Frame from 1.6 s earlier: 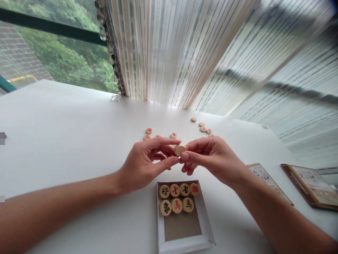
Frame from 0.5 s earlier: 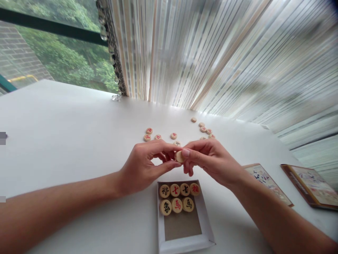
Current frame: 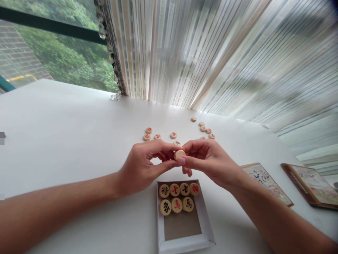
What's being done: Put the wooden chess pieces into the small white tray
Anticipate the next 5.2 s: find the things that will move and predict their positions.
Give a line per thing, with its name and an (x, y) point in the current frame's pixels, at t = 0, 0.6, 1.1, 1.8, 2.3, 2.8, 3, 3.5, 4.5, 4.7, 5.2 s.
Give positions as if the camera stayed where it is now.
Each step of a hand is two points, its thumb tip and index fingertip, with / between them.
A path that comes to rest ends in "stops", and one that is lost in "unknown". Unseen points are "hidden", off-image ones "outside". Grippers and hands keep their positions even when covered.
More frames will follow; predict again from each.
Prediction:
round wooden chess piece with black chariot character: (180, 155) (179, 153) (178, 154) (185, 169) (205, 200) (199, 207) (197, 207) (197, 203) stops
round wooden chess piece with dark character: (202, 124) (202, 124) (202, 124) (202, 124) (202, 124) (202, 124) (202, 124) (202, 124) (202, 124) (200, 124) (193, 127)
left hand: (182, 164)/(186, 153) (179, 161)/(182, 146) (176, 159)/(177, 157) (186, 175)/(178, 162) (180, 167)/(179, 159) (180, 171)/(181, 163) (180, 172)/(181, 164) (181, 173)/(182, 166) (161, 144)/(164, 143) (160, 146)/(165, 145) (161, 146)/(165, 146)
right hand: (176, 169)/(179, 161) (177, 168)/(176, 155) (176, 173)/(173, 154) (182, 179)/(178, 168) (206, 208)/(201, 198) (202, 215)/(195, 206) (202, 213)/(194, 203) (202, 209)/(197, 208) (205, 127)/(206, 125) (199, 123)/(201, 118) (191, 128)/(193, 124)

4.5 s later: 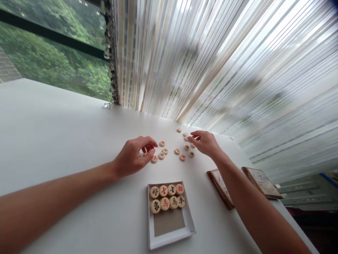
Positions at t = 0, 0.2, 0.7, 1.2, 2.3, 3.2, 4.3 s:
round wooden chess piece with black character: (179, 130) (179, 130) (179, 130) (178, 131) hidden (191, 162) (190, 165)
round wooden chess piece with dark character: (185, 134) (184, 135) (179, 137) stops
left hand: (154, 151)/(156, 150) (153, 152)/(157, 152) (153, 153)/(157, 152) (153, 153)/(157, 153) (154, 154)/(157, 156) (139, 129)/(139, 130) (140, 131)/(140, 131)
right hand: (188, 138)/(190, 136) (184, 134)/(185, 130) (177, 138)/(179, 135) (177, 131)/(178, 127) (191, 154)/(191, 151) (193, 165)/(190, 162) (190, 166)/(188, 166)

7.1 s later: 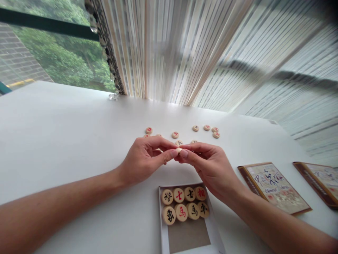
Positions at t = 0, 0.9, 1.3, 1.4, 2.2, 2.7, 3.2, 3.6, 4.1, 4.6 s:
round wooden chess piece with black chariot character: (179, 151) (180, 151) (180, 157) (180, 157) (185, 159) (181, 160) (180, 154) stops
left hand: (180, 154)/(182, 152) (184, 160)/(186, 149) (183, 167)/(188, 159) (183, 166)/(187, 157) (182, 166)/(189, 156) (183, 171)/(187, 158) (179, 163)/(183, 148) (178, 161)/(181, 149) (178, 162)/(181, 149) (181, 160)/(180, 152)
right hand: (179, 153)/(179, 148) (177, 158)/(175, 147) (175, 160)/(178, 162) (178, 157)/(178, 162) (176, 171)/(181, 163) (174, 168)/(176, 166) (179, 165)/(178, 150) (179, 169)/(181, 150) (179, 166)/(181, 150) (179, 164)/(178, 153)

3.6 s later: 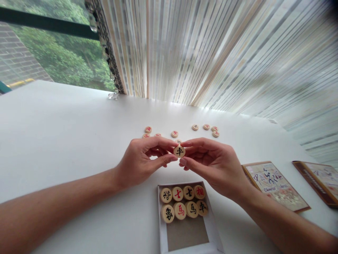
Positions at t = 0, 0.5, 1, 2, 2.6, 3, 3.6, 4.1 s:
round wooden chess piece with black chariot character: (180, 152) (180, 152) (179, 152) (180, 161) (180, 159) (181, 162) (179, 156) (183, 167)
left hand: (177, 160)/(180, 147) (177, 160)/(180, 147) (180, 159)/(179, 150) (183, 171)/(187, 162) (181, 168)/(184, 154) (181, 170)/(188, 161) (179, 163)/(180, 154) (177, 167)/(182, 171)
right hand: (177, 168)/(180, 148) (177, 165)/(180, 149) (178, 162)/(177, 152) (173, 163)/(181, 170) (174, 172)/(178, 165) (173, 171)/(181, 169) (178, 167)/(175, 159) (181, 179)/(177, 167)

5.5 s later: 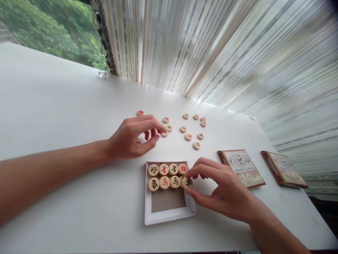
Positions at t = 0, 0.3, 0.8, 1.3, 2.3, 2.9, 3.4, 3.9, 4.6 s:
left hand: (157, 136)/(166, 136) (157, 136)/(165, 137) (156, 136)/(165, 138) (155, 136)/(164, 137) (142, 103)/(144, 104) (144, 107)/(147, 112) (146, 108)/(148, 113) (146, 109)/(148, 115) (148, 110)/(148, 115)
right hand: (189, 188)/(188, 183) (188, 187)/(186, 182) (187, 186)/(186, 183) (197, 172)/(201, 174) (209, 141)/(207, 145) (207, 143)/(206, 146) (205, 143)/(203, 145) (192, 133)/(192, 129) (191, 135)/(190, 127)

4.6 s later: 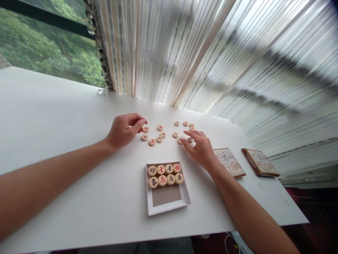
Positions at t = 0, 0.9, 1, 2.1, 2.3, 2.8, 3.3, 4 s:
round wooden chess piece with red chariot character: (180, 141) (181, 142) (182, 141) (170, 151) stops
left hand: (145, 121)/(146, 125) (147, 125)/(149, 129) (150, 127)/(151, 131) (170, 153)/(171, 151) (170, 153)/(170, 152) (170, 153)/(171, 151) (172, 155)/(173, 153) (171, 157)/(175, 144)
right hand: (183, 139)/(181, 133) (180, 143)/(181, 142) (180, 143)/(181, 141) (172, 153)/(169, 148) (171, 153)/(169, 148) (168, 157)/(169, 152) (167, 157)/(169, 152) (171, 154)/(171, 150)

